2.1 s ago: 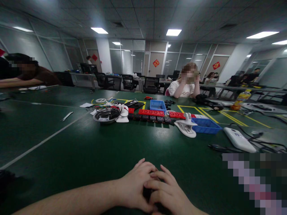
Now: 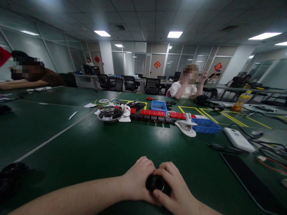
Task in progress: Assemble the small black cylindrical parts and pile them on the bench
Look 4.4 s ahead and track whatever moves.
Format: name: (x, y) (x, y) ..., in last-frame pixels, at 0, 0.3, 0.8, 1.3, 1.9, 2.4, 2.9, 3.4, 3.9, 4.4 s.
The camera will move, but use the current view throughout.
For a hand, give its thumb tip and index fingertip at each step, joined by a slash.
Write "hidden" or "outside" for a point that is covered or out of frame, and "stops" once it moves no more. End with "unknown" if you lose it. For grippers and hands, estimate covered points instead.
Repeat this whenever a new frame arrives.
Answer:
black cylindrical threaded part: (157, 185) (157, 185) (152, 186) (157, 184) (157, 185) (156, 184) (156, 188) (157, 190) (158, 187) (154, 187)
left hand: (158, 205)/(153, 180) (158, 202)/(155, 180) (158, 203)/(160, 182) (160, 205)/(156, 178) (162, 210)/(158, 181) (162, 210)/(158, 180) (156, 206)/(160, 183) (155, 210)/(165, 181) (162, 210)/(155, 180) (157, 205)/(160, 184)
right hand: (153, 192)/(153, 178) (159, 190)/(154, 181) (166, 193)/(152, 192) (154, 189)/(155, 177) (203, 144)/(217, 131) (174, 165)/(172, 148) (163, 196)/(152, 183) (159, 206)/(151, 183) (153, 197)/(152, 178) (164, 192)/(149, 182)

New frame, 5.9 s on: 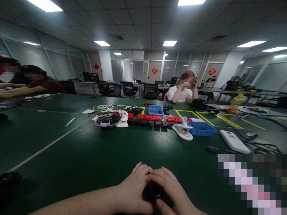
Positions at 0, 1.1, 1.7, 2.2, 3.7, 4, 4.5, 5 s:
black cylindrical threaded part: (154, 192) (151, 194) (154, 190) (152, 191) (150, 191) (149, 195) (156, 193) (152, 196)
left hand: (154, 213)/(161, 181) (153, 213)/(158, 188) outside/(158, 173) (153, 212)/(156, 189) (151, 211)/(155, 189) (150, 214)/(155, 195) outside/(156, 183) (154, 214)/(155, 191)
right hand: (158, 201)/(150, 180) (158, 195)/(145, 185) (155, 201)/(151, 174) (157, 197)/(147, 182) (161, 193)/(148, 190) (156, 204)/(151, 206) (155, 207)/(152, 181) (160, 199)/(147, 190)

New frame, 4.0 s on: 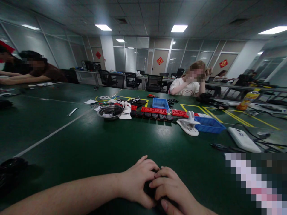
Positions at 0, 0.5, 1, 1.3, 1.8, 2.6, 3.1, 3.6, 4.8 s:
black cylindrical threaded part: (152, 191) (161, 190) (156, 191) (153, 191) (161, 191) (154, 192) (161, 193) (157, 192) (159, 189)
left hand: (153, 208)/(159, 190) outside/(160, 178) (157, 209)/(159, 186) (155, 210)/(157, 190) outside/(159, 180) (157, 213)/(160, 189) outside/(158, 183) (159, 210)/(156, 189) (160, 207)/(153, 184)
right hand: (161, 203)/(156, 204) (161, 206)/(157, 178) (165, 196)/(151, 186) (167, 202)/(153, 205) (157, 200)/(156, 181) (168, 197)/(152, 197) (160, 209)/(154, 180) (164, 197)/(153, 192) (158, 198)/(154, 182)

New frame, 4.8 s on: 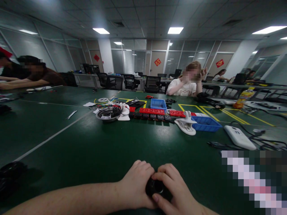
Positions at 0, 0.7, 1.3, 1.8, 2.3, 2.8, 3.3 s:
black cylindrical threaded part: (156, 187) (150, 188) (158, 188) (155, 192) (158, 192) (156, 188) (150, 188)
left hand: (158, 205)/(151, 183) (152, 208)/(149, 185) (163, 210)/(152, 182) (158, 210)/(153, 190) outside/(156, 183) (156, 206)/(151, 185) (155, 207)/(152, 188)
right hand: (155, 195)/(151, 180) (165, 196)/(150, 196) (153, 201)/(153, 182) (161, 200)/(150, 190) (159, 209)/(152, 180) (157, 195)/(153, 184) (166, 199)/(151, 199)

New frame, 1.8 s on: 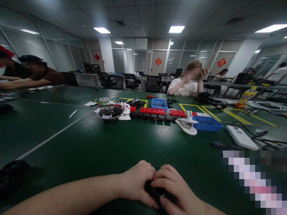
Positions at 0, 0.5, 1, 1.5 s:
black cylindrical threaded part: (156, 191) (160, 192) (157, 188) (151, 188)
left hand: (159, 210)/(154, 189) outside/(157, 182) (157, 206)/(152, 184) (156, 206)/(153, 187)
right hand: (162, 199)/(151, 190) (160, 208)/(153, 179) (158, 195)/(154, 183) (168, 199)/(153, 198)

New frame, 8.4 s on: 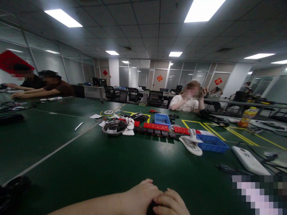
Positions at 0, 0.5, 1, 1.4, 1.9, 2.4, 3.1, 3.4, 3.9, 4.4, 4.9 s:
black cylindrical threaded part: (152, 208) (161, 212) (153, 214) outside outside outside outside outside outside outside outside
left hand: outside/(162, 208) (161, 214)/(159, 208) outside outside/(164, 199) outside/(158, 210) outside outside/(166, 211) unknown

